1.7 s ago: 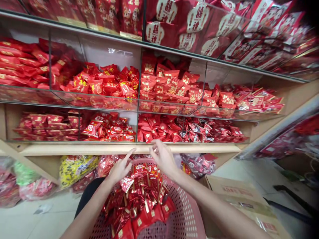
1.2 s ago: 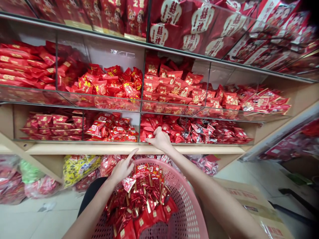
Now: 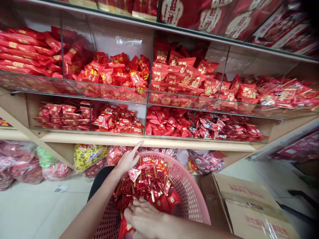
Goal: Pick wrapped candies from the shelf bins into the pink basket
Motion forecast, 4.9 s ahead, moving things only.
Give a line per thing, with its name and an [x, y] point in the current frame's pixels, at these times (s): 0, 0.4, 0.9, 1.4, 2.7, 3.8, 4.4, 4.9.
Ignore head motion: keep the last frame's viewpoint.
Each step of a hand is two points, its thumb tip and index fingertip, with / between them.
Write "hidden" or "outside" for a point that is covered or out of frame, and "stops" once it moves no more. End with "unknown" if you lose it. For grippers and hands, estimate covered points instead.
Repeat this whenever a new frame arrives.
pink plastic basket: [152, 204] [152, 205] [152, 205] [153, 199] [153, 200] [152, 206] [153, 200] [155, 198]
red wrapped candy: [126, 224] [117, 234] hidden hidden hidden hidden hidden hidden
red wrapped candy: hidden hidden hidden hidden [173, 130] [142, 215] hidden hidden
right hand: [131, 237]/[129, 217] [121, 236]/[122, 229] [117, 233]/[119, 229] [152, 155]/[150, 154] [173, 129]/[172, 131] [145, 213]/[149, 212] [156, 168]/[156, 169] [150, 129]/[151, 131]

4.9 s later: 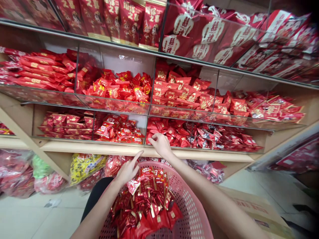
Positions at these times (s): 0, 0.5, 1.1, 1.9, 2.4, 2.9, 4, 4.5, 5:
pink plastic basket: [155, 212] [154, 216] [151, 223] [154, 214] [154, 210] hidden [154, 220] stops
red wrapped candy: [151, 139] [155, 138] [158, 214] [157, 215] [157, 215] [157, 215] [157, 215] [157, 215] hidden
red wrapped candy: hidden hidden hidden hidden hidden [151, 123] [174, 206] [176, 209] hidden
right hand: [150, 139]/[151, 140] [156, 136]/[158, 140] [161, 206]/[166, 211] [165, 162]/[164, 165] [155, 130]/[154, 127] [150, 127]/[150, 125] [174, 205]/[183, 214] [181, 198]/[175, 200] [157, 212]/[152, 208]

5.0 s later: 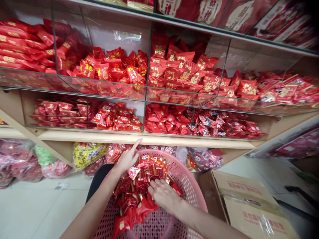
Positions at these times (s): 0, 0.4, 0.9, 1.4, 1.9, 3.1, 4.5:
pink plastic basket: [152, 202] [151, 203] [151, 200] [153, 195] [154, 195] [153, 202] [153, 197]
red wrapped candy: hidden hidden hidden hidden [159, 110] [172, 191] hidden
right hand: [155, 195]/[151, 191] [159, 198]/[153, 191] [160, 206]/[153, 194] [164, 124]/[160, 119] [163, 113]/[158, 111] [175, 187]/[170, 184] [149, 118]/[154, 112]

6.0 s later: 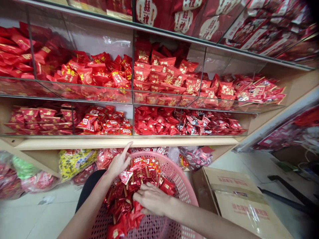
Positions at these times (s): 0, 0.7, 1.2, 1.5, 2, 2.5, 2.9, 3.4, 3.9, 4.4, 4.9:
pink plastic basket: [145, 205] [146, 202] [147, 199] [146, 203] stops
red wrapped candy: hidden hidden [150, 123] [150, 125] [160, 173] [156, 193] stops
red wrapped candy: hidden hidden hidden hidden hidden hidden hidden hidden [174, 118] [169, 170] [169, 176]
right hand: [141, 213]/[138, 202] [150, 134]/[148, 132] [151, 129]/[149, 118] [151, 131]/[150, 122] [159, 174]/[160, 166] [159, 198]/[156, 187] [159, 197]/[158, 187] [168, 131]/[168, 127] [174, 119]/[173, 120] [173, 165]/[174, 168] unknown

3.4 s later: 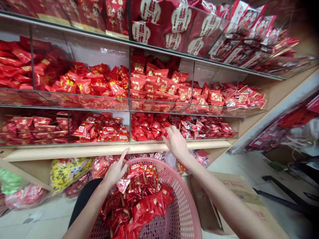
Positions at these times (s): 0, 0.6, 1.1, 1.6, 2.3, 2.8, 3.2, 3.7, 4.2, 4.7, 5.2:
red wrapped candy: hidden [170, 124] [166, 176] [166, 181] [166, 188] [166, 188] [166, 188] hidden hidden hidden hidden
red wrapped candy: hidden hidden hidden hidden hidden [169, 125] [158, 150] [144, 201] hidden hidden hidden
right hand: [164, 137]/[165, 132] [169, 125]/[169, 126] [170, 171]/[171, 174] unknown

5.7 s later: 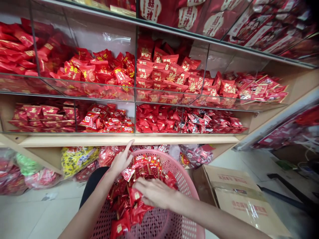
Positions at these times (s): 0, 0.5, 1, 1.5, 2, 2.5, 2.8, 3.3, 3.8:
pink plastic basket: [148, 203] [147, 201] [148, 197] [148, 198] [147, 205] [147, 206] [148, 205] [147, 199] [148, 196]
red wrapped candy: [135, 195] [129, 208] hidden hidden hidden hidden hidden hidden hidden
red wrapped candy: hidden hidden hidden [171, 114] [170, 126] [115, 223] [116, 223] hidden hidden
right hand: [144, 197]/[135, 188] [137, 216]/[128, 209] [151, 145]/[149, 142] [174, 115]/[172, 116] [176, 132]/[168, 126] [122, 226]/[119, 216] [123, 225]/[121, 222] [121, 207]/[125, 196] [172, 122]/[167, 119]

